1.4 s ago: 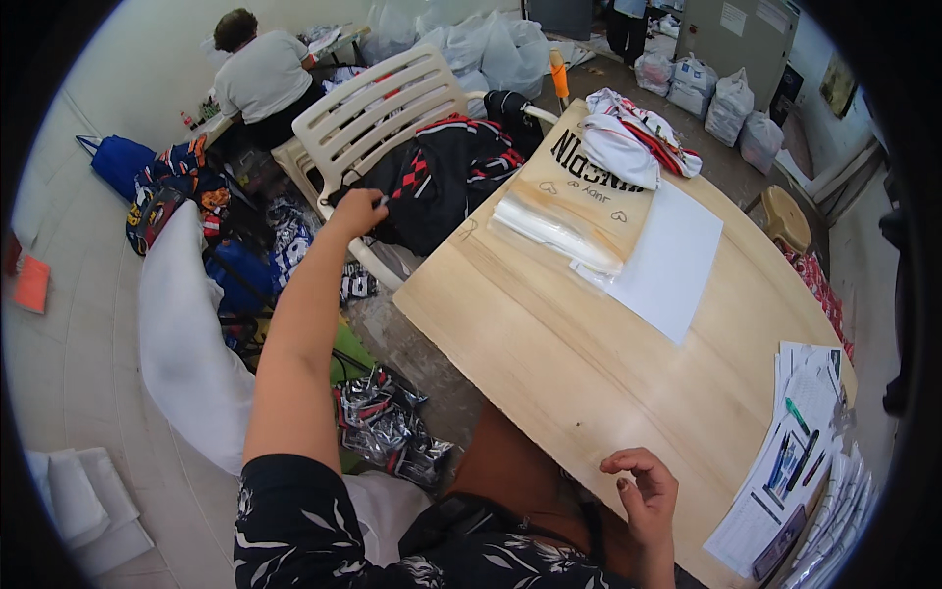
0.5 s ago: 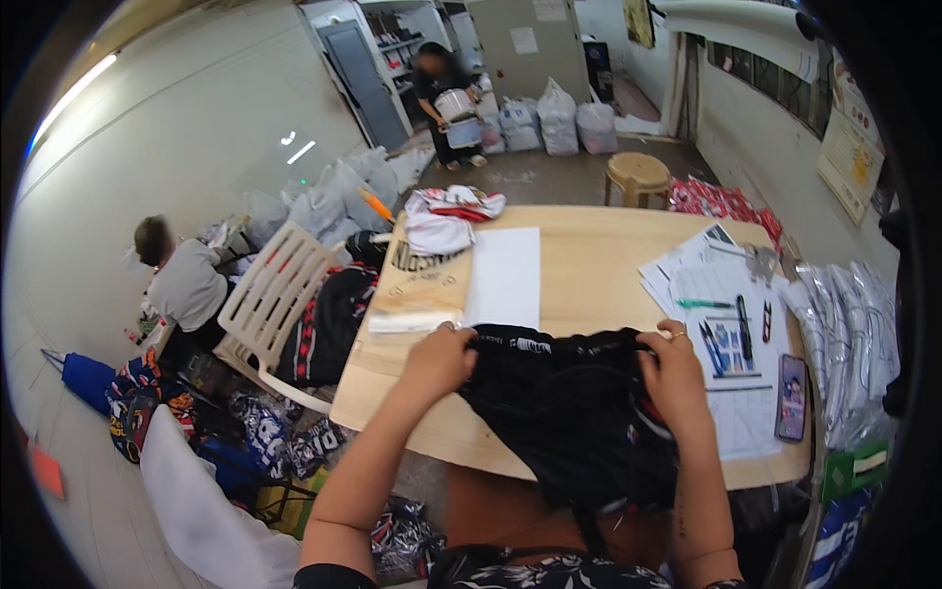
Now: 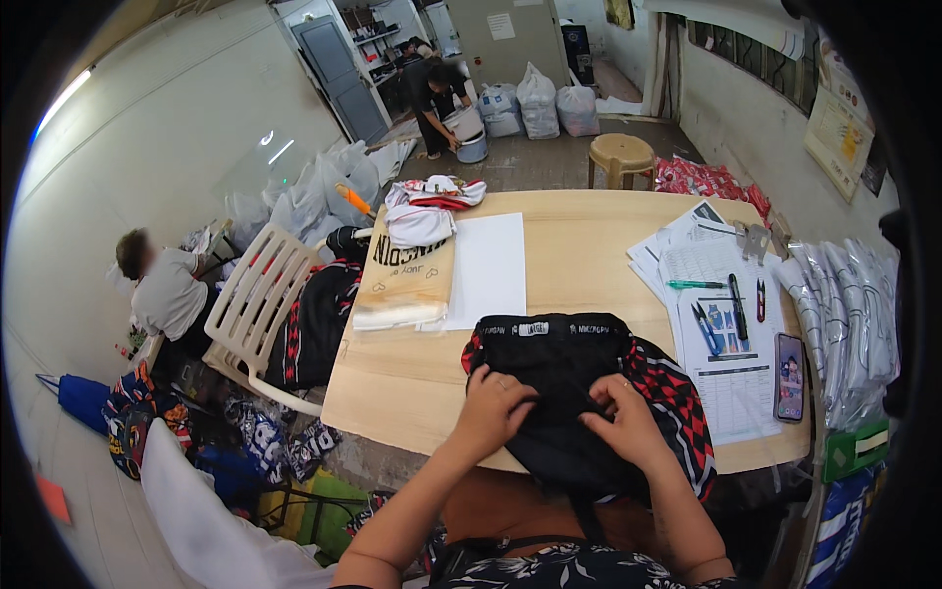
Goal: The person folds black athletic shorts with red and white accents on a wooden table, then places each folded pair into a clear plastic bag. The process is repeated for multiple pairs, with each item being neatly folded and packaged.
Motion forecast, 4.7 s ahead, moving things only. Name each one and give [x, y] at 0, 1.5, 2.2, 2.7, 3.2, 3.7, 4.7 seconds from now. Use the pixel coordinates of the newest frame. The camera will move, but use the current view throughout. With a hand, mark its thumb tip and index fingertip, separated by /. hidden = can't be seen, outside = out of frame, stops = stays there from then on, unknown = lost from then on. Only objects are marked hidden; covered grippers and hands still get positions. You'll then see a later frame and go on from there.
black shorts with red diamond stripe: [581, 398] [689, 473] [512, 247] [568, 347] [570, 313] [564, 358] [566, 370]
blue thread snips: [705, 328] [705, 328] [705, 328] [705, 328] [670, 342] [655, 367] [609, 432]
left hand: [530, 407]/[532, 396] [501, 448]/[523, 432] [301, 302]/[303, 280] [408, 234]/[389, 176] [495, 405]/[493, 373] [464, 445]/[471, 438] [579, 423]/[579, 417]
right hand: [583, 421]/[589, 389] [898, 371]/[876, 351] [800, 292]/[807, 255] [714, 201]/[697, 147] [670, 357]/[665, 339] [659, 440]/[659, 434] [599, 441]/[609, 424]

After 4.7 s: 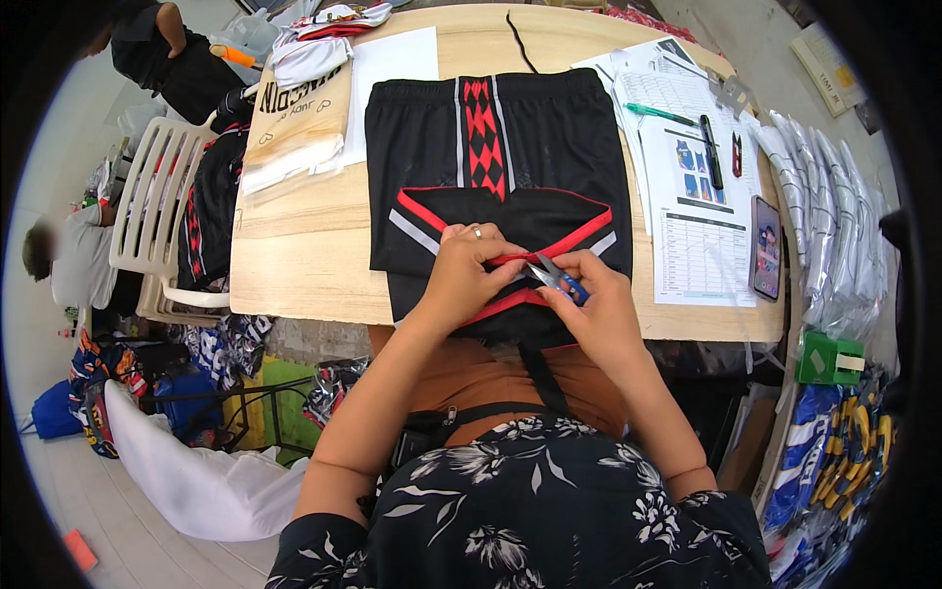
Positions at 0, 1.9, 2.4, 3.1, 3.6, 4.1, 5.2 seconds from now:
black shorts with red diamond stripe: [497, 199] [499, 210] [497, 203] [495, 195] [499, 181] [501, 249] [495, 196]
left hand: [520, 266]/[519, 258] [518, 284]/[520, 276] [522, 267]/[522, 256] [525, 271]/[526, 263] [357, 302]/[362, 298] [364, 246]/[360, 211] [508, 258]/[522, 229]
right hand: [547, 289]/[558, 268] [544, 302]/[549, 293] [547, 300]/[556, 275] [555, 284]/[550, 259] [660, 261]/[667, 243] [620, 220]/[628, 200] [544, 247]/[559, 233]

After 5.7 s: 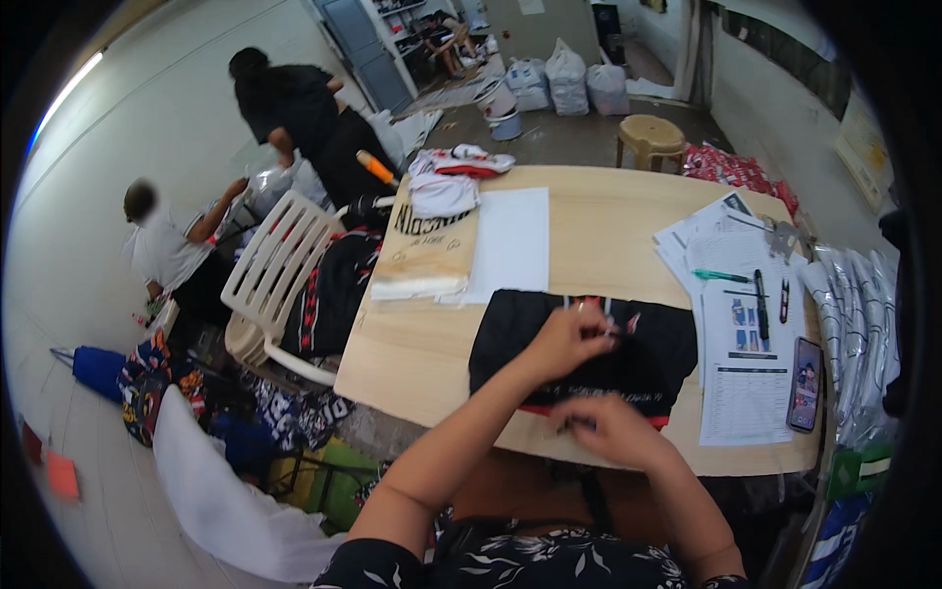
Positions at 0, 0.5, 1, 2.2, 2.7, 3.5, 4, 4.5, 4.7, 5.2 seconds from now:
black shorts with red diamond stripe: [581, 358] [591, 357] [586, 364] [584, 364] [580, 375] [557, 362] [563, 362] [604, 328] [622, 324] [622, 324]
left hand: [608, 347]/[611, 337] [529, 395]/[539, 374] [506, 344]/[499, 346] [472, 366]/[479, 355] [494, 414]/[501, 391] [512, 367]/[534, 363] [444, 293]/[441, 283] [447, 277]/[439, 273] [444, 276]/[438, 274] [416, 257]/[418, 263]
right hand: [581, 423]/[564, 405] [647, 436]/[653, 410] [676, 372]/[680, 375] [678, 404]/[676, 387] [704, 381]/[704, 352] [599, 339]/[610, 313] [666, 332]/[683, 301] [574, 345]/[584, 313] [595, 336]/[606, 307] [595, 332]/[608, 300]

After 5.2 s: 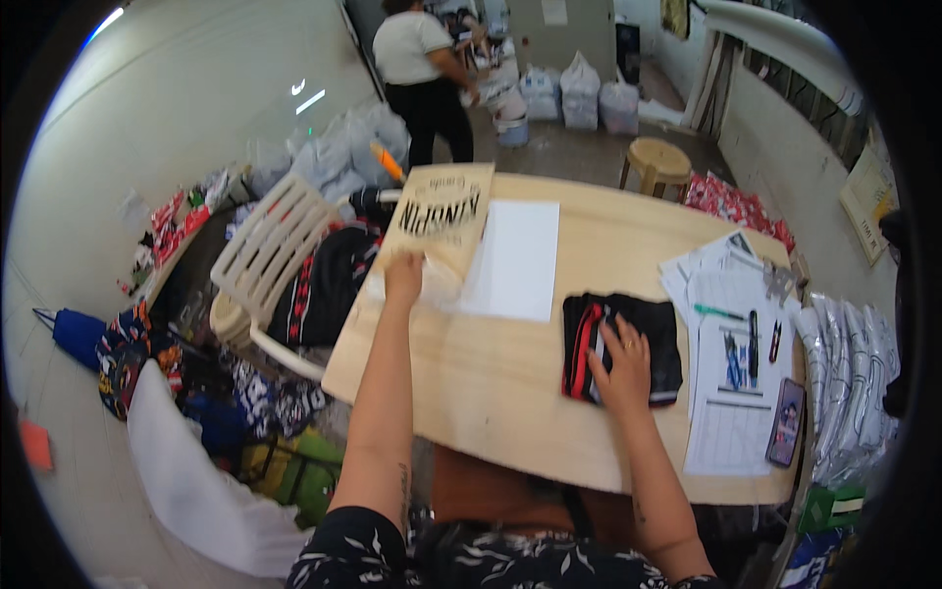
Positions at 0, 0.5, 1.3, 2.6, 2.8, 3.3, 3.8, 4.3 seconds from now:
black shorts with red diamond stripe: [620, 349] [620, 349] [617, 349] [606, 391] [608, 386] [598, 388] [597, 374] [569, 344]
clear plastic bag: [427, 283] [416, 370] [408, 370] [592, 312] [589, 292] [586, 350] [598, 381] [577, 368]
left hand: [418, 258]/[417, 264] [494, 388]/[489, 391] [478, 332]/[482, 322] [545, 374]/[537, 347] [575, 389]/[563, 359] [567, 419]/[575, 428] [572, 460]/[578, 476] [594, 471]/[584, 494]
right hand: [592, 354]/[608, 324] [506, 396]/[505, 385] [583, 367]/[586, 284] [617, 338]/[650, 331] [627, 321]/[630, 327] [598, 356]/[606, 322] [594, 344]/[608, 307] [552, 314]/[558, 279]

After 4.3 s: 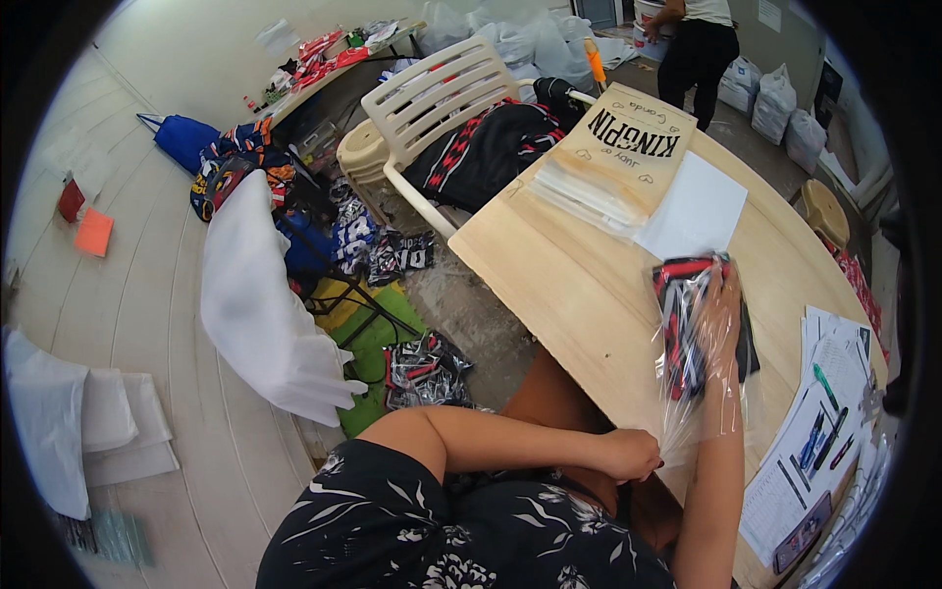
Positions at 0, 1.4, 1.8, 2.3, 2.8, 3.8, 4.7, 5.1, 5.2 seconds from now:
black shorts with red diamond stripe: [701, 327] [682, 372] [691, 396] [719, 301] [726, 300] [691, 328] [691, 337] [698, 354] [700, 367]
clear plastic bag: [701, 353] [660, 407] [657, 426] [708, 335] [712, 339] [675, 349] [689, 333] [695, 348] [699, 363]
left hand: [659, 462]/[636, 479] [662, 339]/[680, 303] [668, 383]/[691, 338] [706, 395]/[729, 372] [637, 417]/[658, 417] [619, 360]/[628, 359] [649, 291]/[653, 294] [678, 304]/[682, 266] [707, 327]/[723, 287]
right hand: [701, 289]/[722, 260] [678, 364]/[736, 340] [644, 460]/[673, 430] [656, 444]/[659, 427] [656, 449]/[655, 441] [701, 426]/[699, 427] [752, 372]/[740, 385] [749, 386]/[767, 374] [742, 366]/[766, 341]

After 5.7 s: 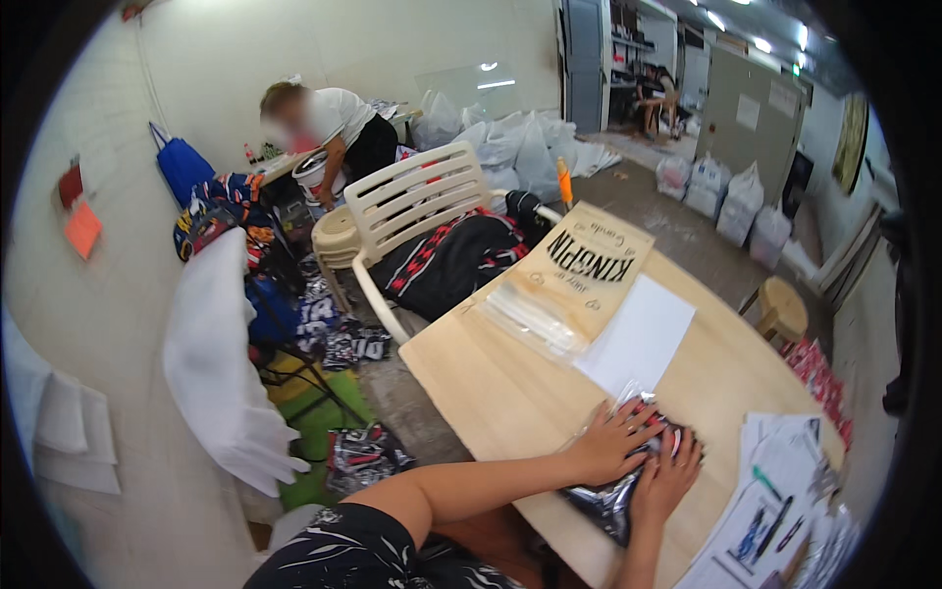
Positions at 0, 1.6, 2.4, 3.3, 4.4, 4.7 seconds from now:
black shorts with red diamond stripe: [630, 471] [313, 406] [367, 462] hidden hidden hidden
clear plastic bag: [630, 465] [311, 403] [367, 461] hidden hidden hidden
black shorts with red diamond stripe: [445, 265] [445, 265] [445, 265] [443, 255] outside [528, 587]
left hand: [640, 459]/[659, 423] [299, 404]/[301, 384] [372, 363]/[366, 353] [415, 235]/[416, 231] outside outside
right hand: [654, 456]/[670, 430] [594, 463]/[588, 457] [594, 482]/[591, 471] [587, 481]/[582, 474] [564, 580]/[633, 572] [565, 566]/[608, 550]

